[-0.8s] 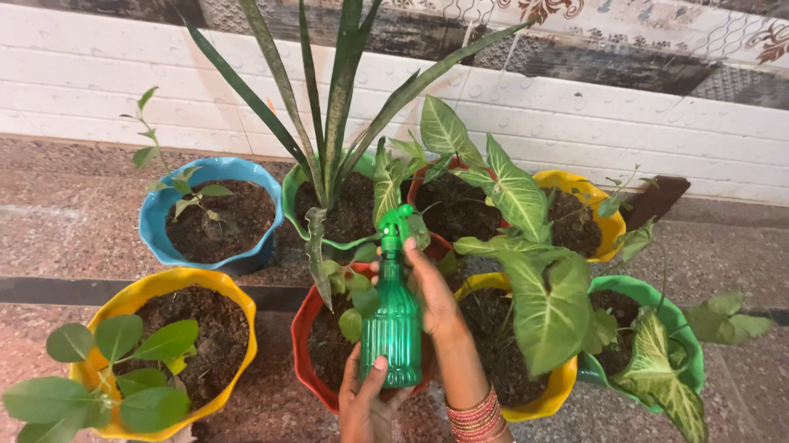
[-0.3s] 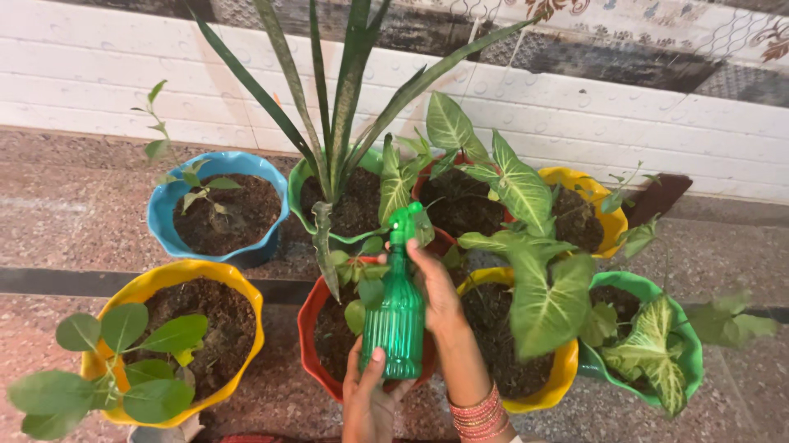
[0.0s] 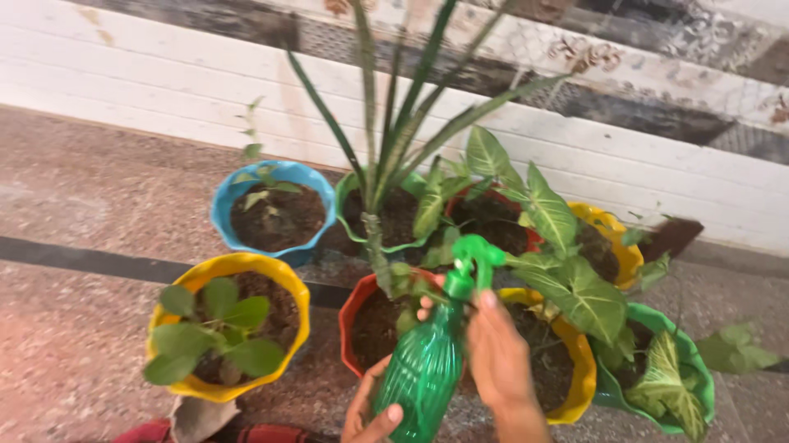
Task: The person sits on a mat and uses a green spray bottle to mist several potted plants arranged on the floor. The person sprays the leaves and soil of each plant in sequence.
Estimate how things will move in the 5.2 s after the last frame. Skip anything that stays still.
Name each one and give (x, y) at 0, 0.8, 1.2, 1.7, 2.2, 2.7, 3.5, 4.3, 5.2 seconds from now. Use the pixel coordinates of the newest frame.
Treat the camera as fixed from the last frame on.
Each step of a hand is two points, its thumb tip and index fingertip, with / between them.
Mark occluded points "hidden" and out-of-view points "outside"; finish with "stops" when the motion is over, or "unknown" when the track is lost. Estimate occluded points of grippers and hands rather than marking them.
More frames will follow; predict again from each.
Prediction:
green spray bottle: (432, 348) (286, 300) (282, 309) (285, 312) (276, 318) (294, 397) outside outside outside
left hand: (397, 404)/(396, 354) (273, 367)/(291, 337) (252, 368)/(273, 338) (255, 376)/(270, 342) (252, 383)/(260, 346) outside/(297, 398) outside outside outside
right hand: (485, 291)/(443, 277) (279, 228)/(267, 250) (276, 240)/(269, 253) (277, 250)/(273, 250) (279, 239)/(260, 270) (276, 327)/(258, 344) (275, 422)/(274, 407) (242, 412)/(237, 409) outside/(429, 442)

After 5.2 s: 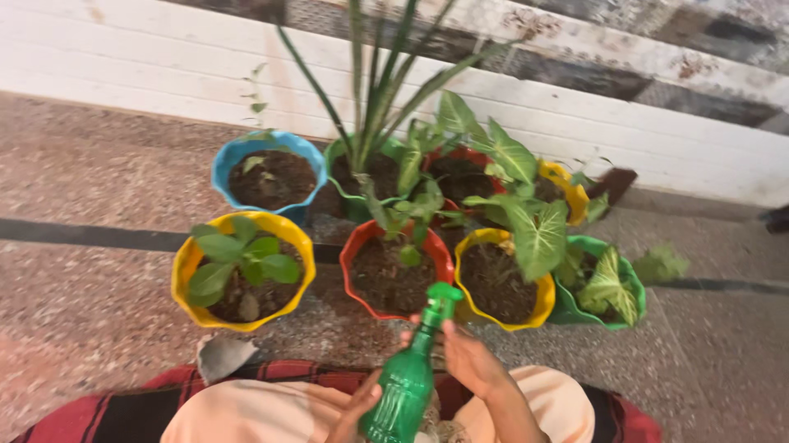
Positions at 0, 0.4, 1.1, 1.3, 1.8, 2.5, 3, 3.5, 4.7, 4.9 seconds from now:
green spray bottle: (409, 373) (466, 374) (435, 361) (434, 365) (432, 367) (518, 358) (521, 359) (524, 358) (668, 368) (660, 361)
left hand: (389, 396)/(396, 372) (436, 402)/(439, 376) (408, 400)/(406, 366) (408, 402)/(408, 368) (408, 402)/(412, 368) (498, 360)/(496, 357) (497, 366)/(495, 359) (501, 368)/(498, 358) (650, 380)/(637, 366) (652, 372)/(639, 363)
right hand: (447, 320)/(415, 319) (519, 334)/(478, 323) (474, 312)/(439, 310) (460, 319)/(435, 312) (456, 320)/(432, 313) (571, 320)/(528, 315) (576, 318)/(535, 313) (572, 319)/(536, 311) (732, 337)/(671, 324) (702, 329)/(663, 322)

